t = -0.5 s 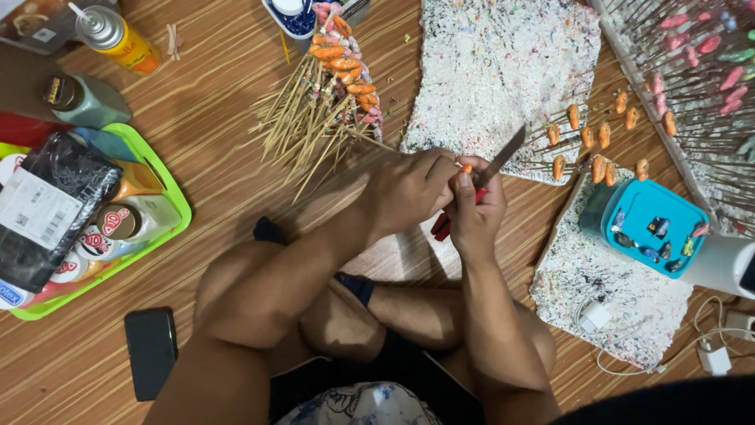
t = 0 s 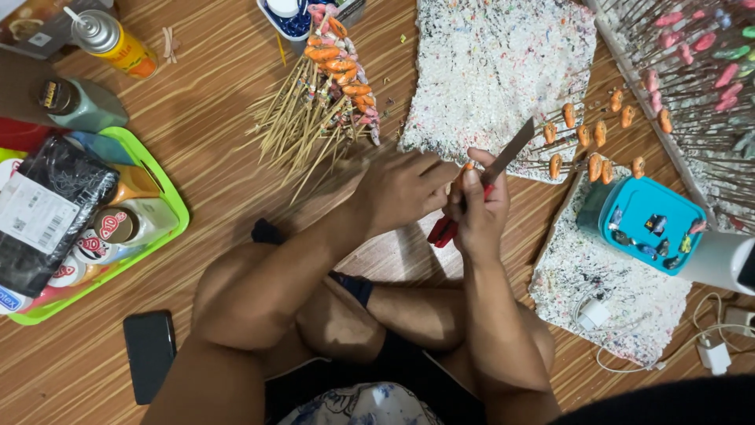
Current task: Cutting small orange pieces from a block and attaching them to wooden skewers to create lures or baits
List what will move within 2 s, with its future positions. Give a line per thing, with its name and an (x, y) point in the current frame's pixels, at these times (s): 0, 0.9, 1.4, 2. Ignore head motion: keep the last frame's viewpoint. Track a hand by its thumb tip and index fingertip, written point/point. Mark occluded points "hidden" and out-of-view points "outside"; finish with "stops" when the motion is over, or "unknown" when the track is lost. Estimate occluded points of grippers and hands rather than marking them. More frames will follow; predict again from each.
small orange lure piece: (468, 168) (458, 165) (452, 169) (450, 167)
left hand: (441, 178)/(452, 169) (444, 175)/(441, 174) (435, 173)/(436, 171) (431, 178)/(432, 169)
right hand: (475, 170)/(473, 151) (472, 172)/(466, 167) (463, 172)/(463, 161) (463, 171)/(465, 153)

